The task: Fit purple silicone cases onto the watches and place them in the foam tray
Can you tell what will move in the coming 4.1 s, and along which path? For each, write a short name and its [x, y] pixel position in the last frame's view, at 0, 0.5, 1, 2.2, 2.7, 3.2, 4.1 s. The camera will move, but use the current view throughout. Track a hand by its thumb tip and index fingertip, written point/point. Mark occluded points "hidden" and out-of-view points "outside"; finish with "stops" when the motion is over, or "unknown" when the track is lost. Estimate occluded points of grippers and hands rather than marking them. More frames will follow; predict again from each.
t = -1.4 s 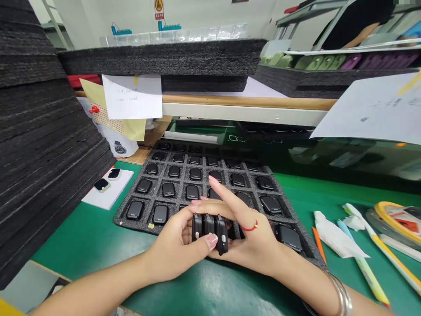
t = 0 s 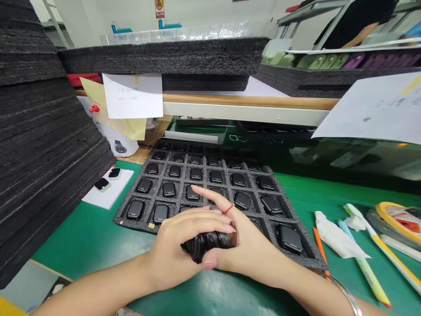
black smartwatch body: [222, 240] [207, 223] [201, 223] [200, 227] [202, 227] [209, 165] hidden
black smartwatch body: [210, 241] [195, 228] [188, 231] [185, 236] [182, 232] [183, 213] [193, 219]
black smartwatch body: [196, 248] [184, 222] [179, 221] [175, 220] [174, 216] [176, 219] [183, 227]
left hand: [224, 250]/[238, 234] [203, 199]/[216, 211] [197, 198]/[215, 225] [192, 205]/[212, 222] [189, 200]/[207, 221] [186, 197]/[191, 203] [189, 194]/[202, 213]
right hand: [196, 262]/[192, 188] [197, 243]/[190, 190] [201, 234]/[209, 234] unknown

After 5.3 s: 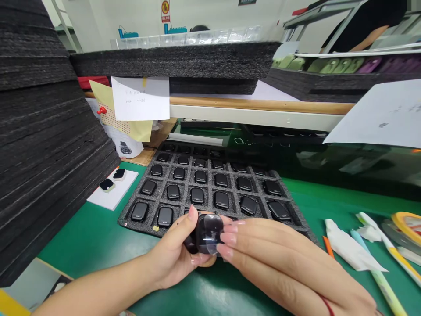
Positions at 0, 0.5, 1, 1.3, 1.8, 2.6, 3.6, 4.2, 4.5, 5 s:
black smartwatch body: [209, 234] [214, 243] [226, 208] [239, 211] hidden hidden hidden hidden hidden hidden
black smartwatch body: [191, 241] [190, 226] [188, 218] [191, 218] [208, 228] [210, 232] [210, 238] [237, 209] [238, 150] hidden
left hand: [198, 203]/[226, 223] [209, 213]/[214, 230] [211, 209]/[204, 212] [191, 188]/[206, 213] [204, 200]/[223, 224] [200, 200]/[228, 220] [206, 200]/[225, 229] [209, 199]/[212, 221] [230, 221]/[218, 236] [231, 229]/[219, 238]
right hand: [264, 273]/[226, 252] [203, 252]/[203, 213] [224, 216]/[220, 192] [242, 220]/[236, 204] [214, 241]/[218, 246] [251, 213]/[251, 217] [207, 255]/[205, 218] [241, 222]/[229, 201] [232, 155]/[235, 149] [249, 149]/[250, 145]

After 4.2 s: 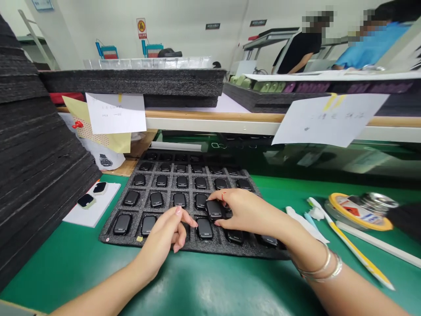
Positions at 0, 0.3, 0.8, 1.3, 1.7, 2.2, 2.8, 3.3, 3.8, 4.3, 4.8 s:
black smartwatch body: [215, 209] [213, 156] hidden hidden hidden hidden hidden hidden hidden hidden hidden
stack of black smartwatch bodies: hidden hidden hidden hidden hidden [172, 153] [146, 156] [152, 169] [192, 223] [195, 228] [197, 228]
left hand: [187, 203]/[192, 223] [206, 220]/[199, 237] [208, 228]/[201, 239] [204, 235]/[203, 242] [201, 246]/[205, 246] [201, 251]/[208, 249] [203, 255]/[203, 254] [179, 205]/[187, 212] [174, 212]/[194, 215] [204, 241]/[202, 220] [211, 268]/[205, 221]
right hand: [219, 221]/[208, 203] [208, 160]/[211, 155] [224, 154]/[224, 150] [193, 156]/[194, 153] [185, 153]/[186, 149] [168, 155]/[168, 151] [143, 156]/[144, 153] [146, 181]/[141, 162] [173, 244]/[169, 203] [181, 241]/[175, 211] [182, 242]/[177, 207]

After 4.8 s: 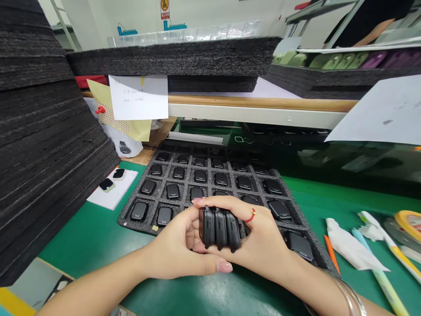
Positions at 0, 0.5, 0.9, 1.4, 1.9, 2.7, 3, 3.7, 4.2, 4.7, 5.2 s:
stack of black smartwatch bodies: [220, 228] [217, 233] [211, 231] [214, 228] [216, 227] [212, 229] [204, 226] [206, 229] [209, 235] [212, 246] [210, 239]
left hand: [236, 277]/[229, 222] [238, 265]/[223, 224] [231, 255]/[223, 214] [225, 248]/[223, 203] [237, 259]/[225, 219] [227, 231]/[219, 215] [227, 234]/[222, 216] [238, 268]/[225, 220] [232, 258]/[227, 219] [217, 247]/[236, 232] [226, 248]/[227, 219]
right hand: [200, 240]/[199, 203] [196, 241]/[216, 176] [223, 241]/[216, 170] [194, 248]/[203, 172] [196, 239]/[214, 174] [198, 233]/[210, 175] [195, 232]/[204, 178] [196, 234]/[207, 175] [250, 209]/[228, 167] [226, 195]/[193, 191] [209, 265]/[200, 184]

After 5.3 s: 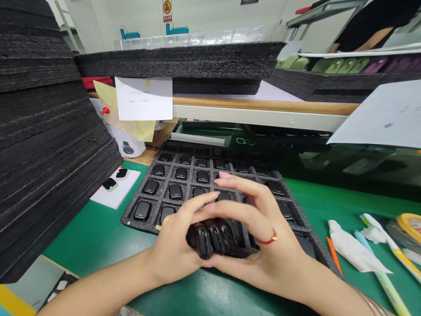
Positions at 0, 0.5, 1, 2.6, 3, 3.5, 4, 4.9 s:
stack of black smartwatch bodies: [213, 238] [226, 217] [210, 236] hidden [213, 238] [207, 230] [209, 231] [209, 234]
small white wipe: [375, 234] [375, 234] [375, 234] outside [315, 203] [224, 233] [227, 227] [274, 206]
left hand: [230, 255]/[217, 195] [229, 239]/[223, 204] [227, 224]/[232, 225] unknown
right hand: [204, 254]/[206, 205] [236, 238]/[234, 204] [220, 246]/[214, 214] outside [325, 206]/[328, 206] [232, 227]/[227, 234] [233, 226]/[228, 229] [279, 204]/[278, 205]

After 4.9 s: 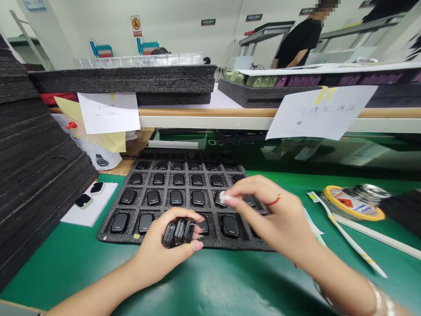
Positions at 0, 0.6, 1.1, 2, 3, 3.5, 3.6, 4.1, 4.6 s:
stack of black smartwatch bodies: [179, 233] [183, 238] [175, 242] [186, 247] [190, 241] [184, 235] [180, 238] [178, 240] [175, 237]
white cleaning cloth: [313, 226] [297, 218] [191, 232] [222, 203] [276, 215] stops
small white wipe: [224, 197] [288, 236] stops
clear protective film: hidden hidden hidden hidden hidden hidden hidden [212, 199] [185, 229]
left hand: [201, 243]/[199, 222] [205, 250]/[202, 229] [207, 257]/[198, 231] [208, 267]/[202, 210] [217, 293]/[180, 193] [203, 245]/[202, 227] [192, 225]/[202, 226] [174, 212]/[201, 226] [173, 212]/[197, 223]
right hand: [229, 196]/[229, 196] [289, 211]/[294, 220] [192, 241]/[190, 247] [225, 196]/[225, 202] [178, 258]/[185, 183] [183, 250]/[172, 197] [185, 252]/[174, 203] [221, 194]/[222, 198] [207, 241]/[186, 240]

